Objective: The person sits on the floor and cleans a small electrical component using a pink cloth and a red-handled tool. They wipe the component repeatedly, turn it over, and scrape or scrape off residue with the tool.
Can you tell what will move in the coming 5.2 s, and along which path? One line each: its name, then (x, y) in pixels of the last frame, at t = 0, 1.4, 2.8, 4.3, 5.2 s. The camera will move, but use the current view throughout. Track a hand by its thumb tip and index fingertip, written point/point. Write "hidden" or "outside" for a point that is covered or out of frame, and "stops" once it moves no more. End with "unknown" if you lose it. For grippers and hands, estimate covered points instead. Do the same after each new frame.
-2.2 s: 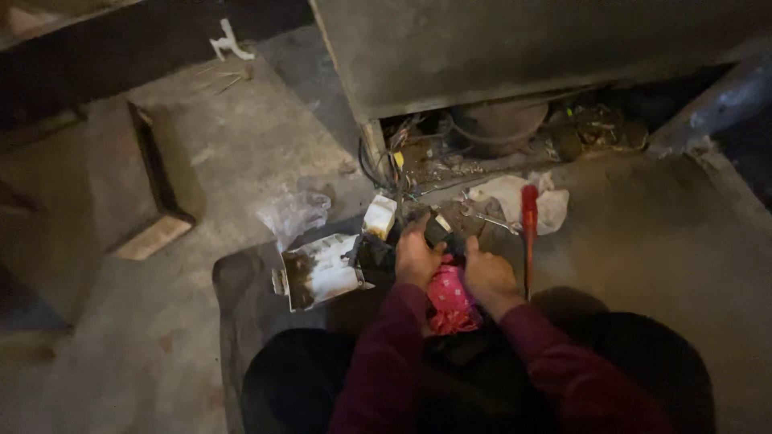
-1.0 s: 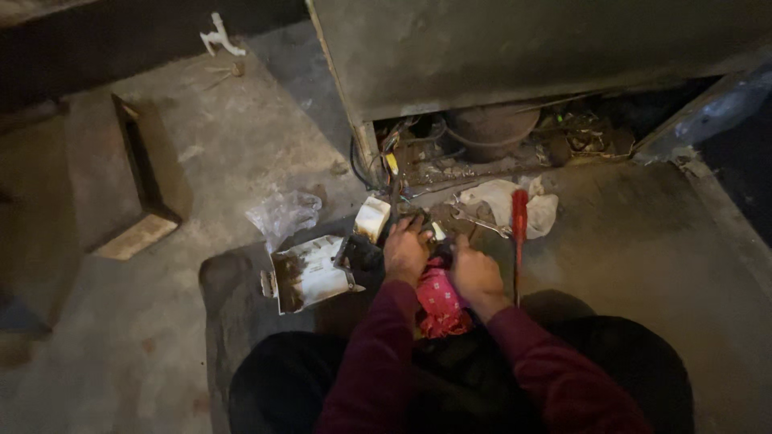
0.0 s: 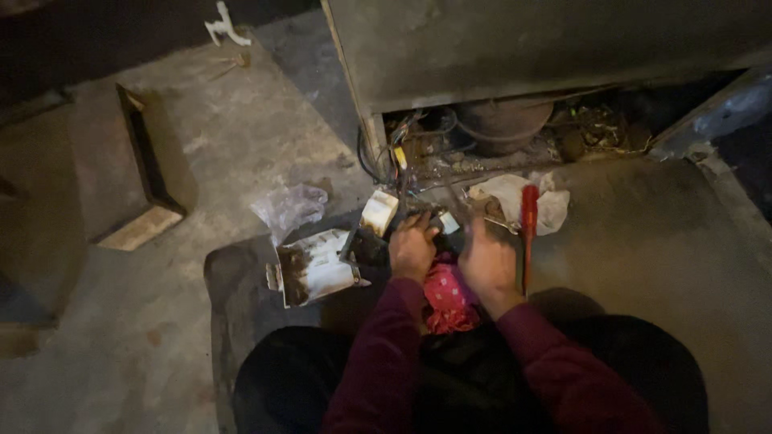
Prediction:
silver metal wrench: (496, 221) (496, 221) (475, 207) (462, 225) (466, 231)
thin dark metal blade tool: (457, 201) (490, 221) hidden hidden hidden
left hand: (435, 227)/(428, 210) (434, 237)/(426, 212) (442, 241)/(425, 205) (442, 241)/(412, 193) (442, 241)/(416, 194)
right hand: (469, 239)/(475, 214) (503, 244)/(518, 219) (476, 231)/(479, 221) (471, 243)/(478, 237) (468, 245)/(482, 244)

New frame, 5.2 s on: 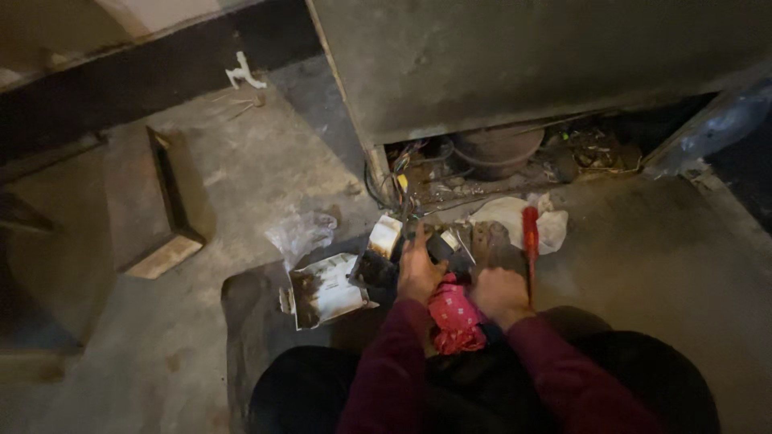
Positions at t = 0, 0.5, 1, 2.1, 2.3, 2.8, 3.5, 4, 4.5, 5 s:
small black and white electrical component: (444, 244) (444, 243) (445, 243) (456, 254) (453, 254) (448, 253) (444, 252) (447, 254) (446, 247) (448, 258)
silver metal wrench: (467, 251) (472, 244) (474, 234) (476, 262) (474, 264) (477, 249) (460, 262) (470, 255) (502, 240) (477, 262)
left hand: (446, 261)/(420, 216) (445, 266)/(422, 219) (442, 265)/(423, 220) (457, 264)/(440, 249) (453, 262)/(435, 235) (444, 273)/(441, 239) (445, 275)/(435, 239) (442, 271)/(434, 239) (449, 268)/(428, 236) (445, 273)/(440, 240)
right hand: (472, 265)/(486, 264) (472, 263)/(484, 271) (473, 253)/(485, 261) (473, 262)/(484, 275) (472, 269)/(479, 275) (473, 256)/(483, 266) (473, 286)/(476, 275) (471, 283)/(474, 269) (492, 255)/(494, 253) (477, 264)/(479, 266)

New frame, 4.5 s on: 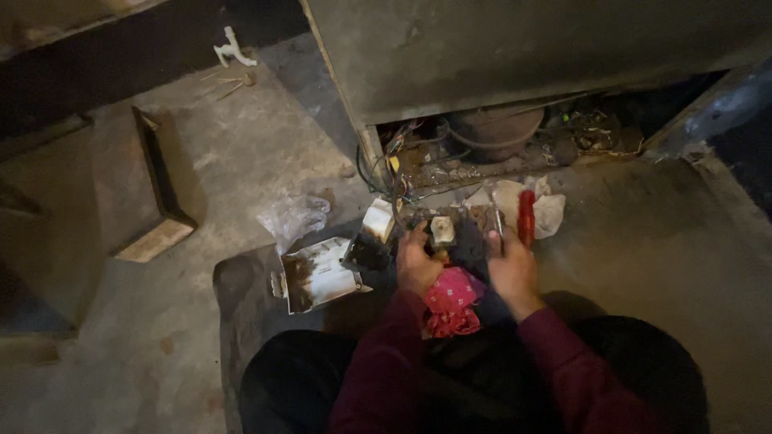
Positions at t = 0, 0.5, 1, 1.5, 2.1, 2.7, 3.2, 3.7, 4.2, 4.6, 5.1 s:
small black and white electrical component: (442, 233) (443, 244) (449, 245) (445, 242) (453, 248) (455, 243) stops
silver metal wrench: (498, 225) (472, 248) (479, 218) (468, 253) (468, 248) (485, 235) (479, 258) (485, 244) (482, 246) (476, 256) (483, 249)
left hand: (444, 254)/(423, 222) (441, 259)/(436, 226) (453, 259)/(441, 223) (442, 259)/(435, 226) (447, 255)/(440, 231) (442, 258)/(449, 232) (444, 262)/(451, 233) (446, 262)/(452, 231) (453, 265)/(453, 232) (452, 266)/(452, 233) (459, 265)/(454, 234)
right hand: (488, 241)/(489, 239) (473, 250)/(474, 253) (486, 242)/(493, 241) (477, 270)/(487, 268) (477, 272)/(485, 270) (485, 284)/(498, 270) (485, 278)/(496, 279) (481, 267)/(491, 277) (485, 274)/(495, 277) (482, 276)/(493, 277) (478, 270)/(493, 282)

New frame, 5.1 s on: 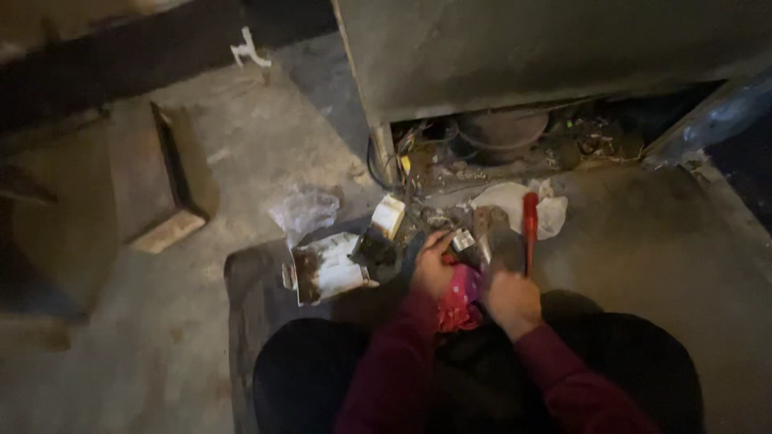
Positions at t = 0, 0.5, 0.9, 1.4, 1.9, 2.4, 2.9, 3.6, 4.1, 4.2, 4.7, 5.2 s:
small black and white electrical component: (462, 242) (462, 242) (462, 248) (462, 246) (463, 245) (461, 243) (464, 249) (446, 250) (443, 248) (442, 252) stops
silver metal wrench: (485, 250) (484, 252) (489, 244) (487, 241) (481, 246) (495, 242) (500, 246) (489, 257) (487, 239) (486, 227) (478, 255) (503, 231)
left hand: (461, 265)/(457, 235) (461, 267)/(457, 235) (458, 267)/(456, 234) (458, 267)/(455, 235) (451, 262)/(456, 233) (454, 255)/(454, 234) (469, 254)/(452, 244) (460, 255)/(435, 243) (445, 267)/(441, 248) (443, 269)/(441, 250) (443, 270)/(440, 250) (445, 275)/(441, 251)
right hand: (480, 270)/(494, 282) (483, 274)/(496, 281) (488, 270)/(498, 276) (486, 267)/(497, 272) (486, 276)/(498, 272) (488, 271)/(499, 261) (497, 265)/(500, 259) (489, 270)/(494, 268) (490, 262)/(496, 259) (489, 254)/(497, 255) (483, 264)/(493, 264) (489, 259)/(495, 262)

